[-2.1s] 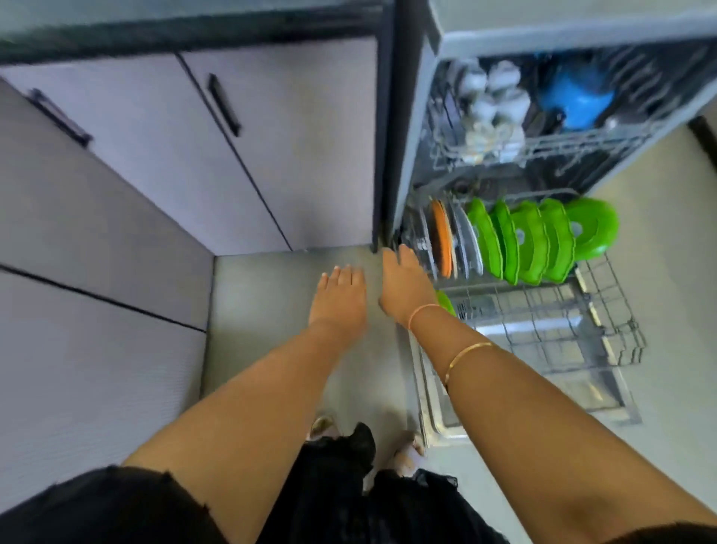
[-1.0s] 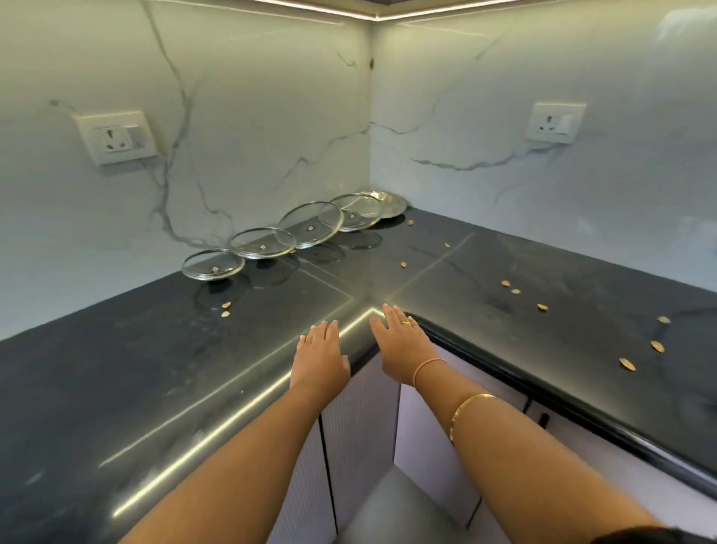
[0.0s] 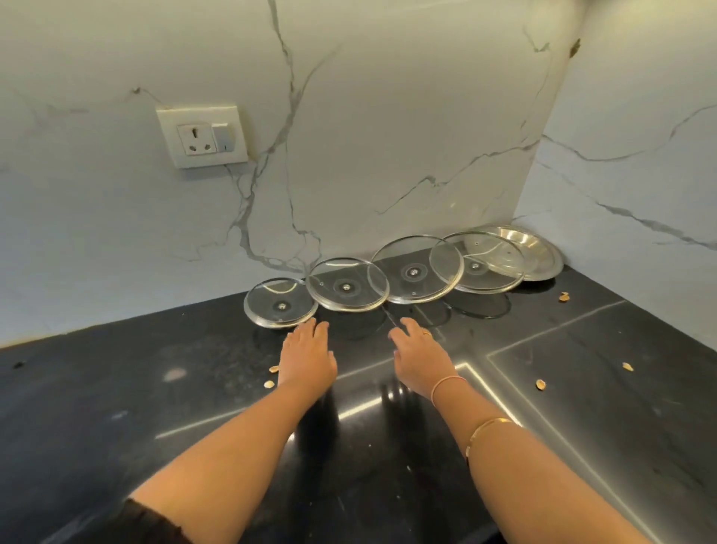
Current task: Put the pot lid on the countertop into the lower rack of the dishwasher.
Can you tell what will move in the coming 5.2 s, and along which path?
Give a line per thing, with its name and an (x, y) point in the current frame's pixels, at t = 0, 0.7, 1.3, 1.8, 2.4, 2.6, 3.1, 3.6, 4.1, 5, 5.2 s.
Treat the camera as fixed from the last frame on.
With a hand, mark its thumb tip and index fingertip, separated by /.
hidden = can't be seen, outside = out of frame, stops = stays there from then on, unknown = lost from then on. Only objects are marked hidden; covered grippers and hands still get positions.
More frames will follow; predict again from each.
small glass pot lid with black knob: (281, 303) (281, 303) (290, 317) (394, 373) outside hidden hidden hidden hidden hidden hidden
left hand: (330, 346)/(323, 315) (261, 333)/(256, 306) (279, 334)/(285, 323) (387, 378)/(382, 363) unknown
right hand: (401, 347)/(392, 330) (296, 327)/(285, 304) (319, 339)/(311, 333) (405, 388)/(401, 347) outside unknown

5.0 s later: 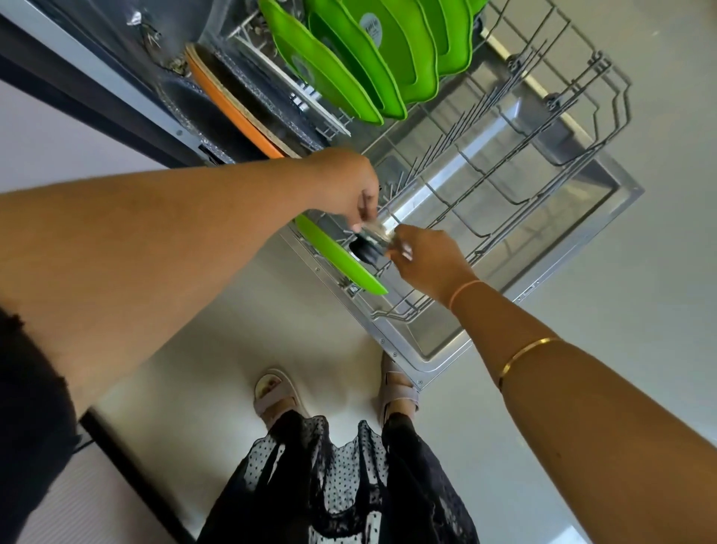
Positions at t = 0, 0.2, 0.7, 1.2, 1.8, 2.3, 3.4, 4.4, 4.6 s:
small glass pot lid with black knob: (378, 239) (367, 253) (369, 249) (364, 231) (374, 230) (377, 229) hidden hidden hidden
left hand: (358, 232)/(373, 219) (340, 247)/(352, 238) (338, 236)/(362, 236) (343, 206)/(364, 212) (338, 201)/(370, 196) (337, 204)/(366, 168) unknown
right hand: (392, 245)/(389, 246) (380, 261)/(377, 257) (376, 262)/(377, 259) (391, 261)/(383, 255) (405, 270)/(399, 254) (416, 279)/(404, 225) unknown

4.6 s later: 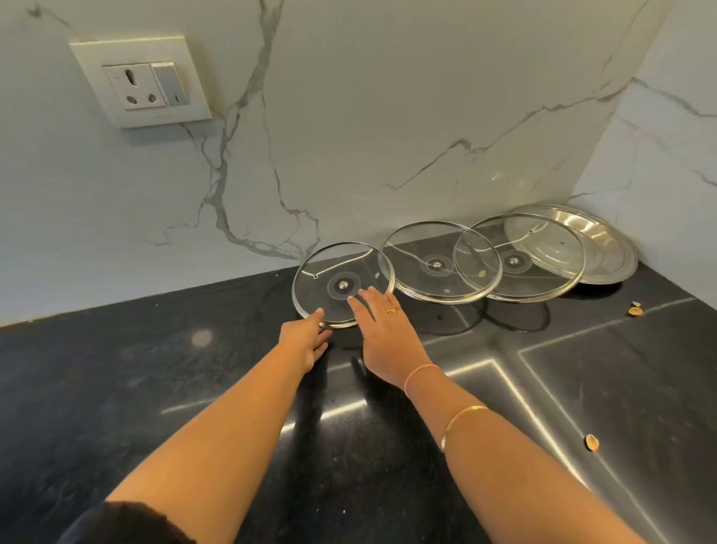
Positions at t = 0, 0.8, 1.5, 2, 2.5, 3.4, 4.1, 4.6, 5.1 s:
medium glass pot lid with black knob: (343, 284) (307, 459) hidden hidden hidden hidden hidden hidden hidden
left hand: (326, 313)/(324, 319) (279, 499)/(305, 464) unknown
right hand: (375, 340)/(357, 302) outside/(334, 458) unknown

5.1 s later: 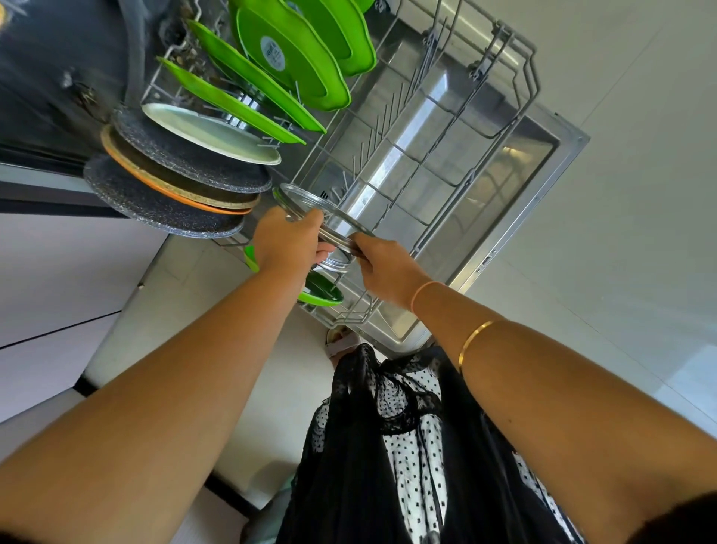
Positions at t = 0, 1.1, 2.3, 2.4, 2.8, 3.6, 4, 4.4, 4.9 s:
medium glass pot lid with black knob: (325, 222) (323, 237) (342, 197) (335, 203) (348, 194) (346, 204) stops
left hand: (315, 214)/(306, 216) (307, 245)/(300, 242) (322, 192)/(332, 147) (308, 207)/(323, 156) (312, 207)/(340, 146) (220, 237)/(161, 138) outside unknown
right hand: (362, 255)/(348, 251) (363, 288)/(333, 253) (384, 247)/(368, 226) (378, 254)/(362, 229) (372, 238)/(366, 201) (314, 225)/(301, 106) unknown

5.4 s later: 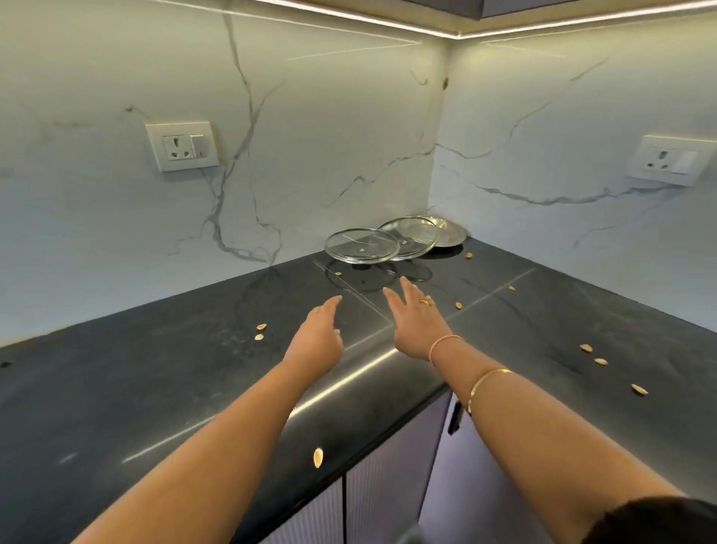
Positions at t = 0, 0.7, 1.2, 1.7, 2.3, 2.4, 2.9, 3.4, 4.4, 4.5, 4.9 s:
large glass pot lid with black knob: (362, 246) (362, 246) (366, 248) (365, 274) (420, 370) (455, 419) outside hidden hidden hidden hidden
left hand: (333, 327)/(335, 289) (346, 270)/(340, 255) (351, 267)/(340, 257) (345, 276)/(334, 291) (397, 387)/(395, 367) (432, 433)/(437, 413) outside unknown
right hand: (404, 326)/(387, 283) (370, 265)/(361, 244) (379, 269)/(374, 264) (383, 284)/(379, 288) (451, 426)/(449, 417) (494, 488)/(490, 478) unknown

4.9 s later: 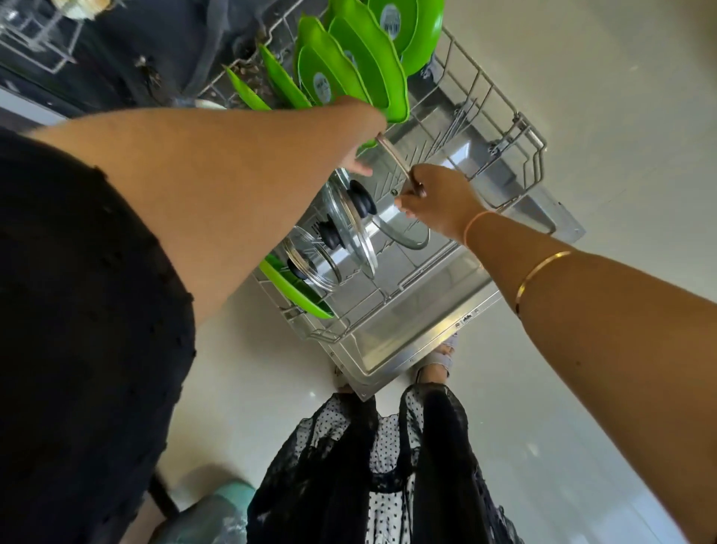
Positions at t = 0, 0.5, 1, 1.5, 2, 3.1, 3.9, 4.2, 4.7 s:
large glass pot lid with black knob: (384, 193) (403, 213) (417, 209) (409, 227) hidden hidden hidden hidden hidden
right hand: (399, 195)/(408, 199) (421, 223)/(428, 212) (437, 204)/(443, 156) (380, 185)/(378, 133) outside unknown

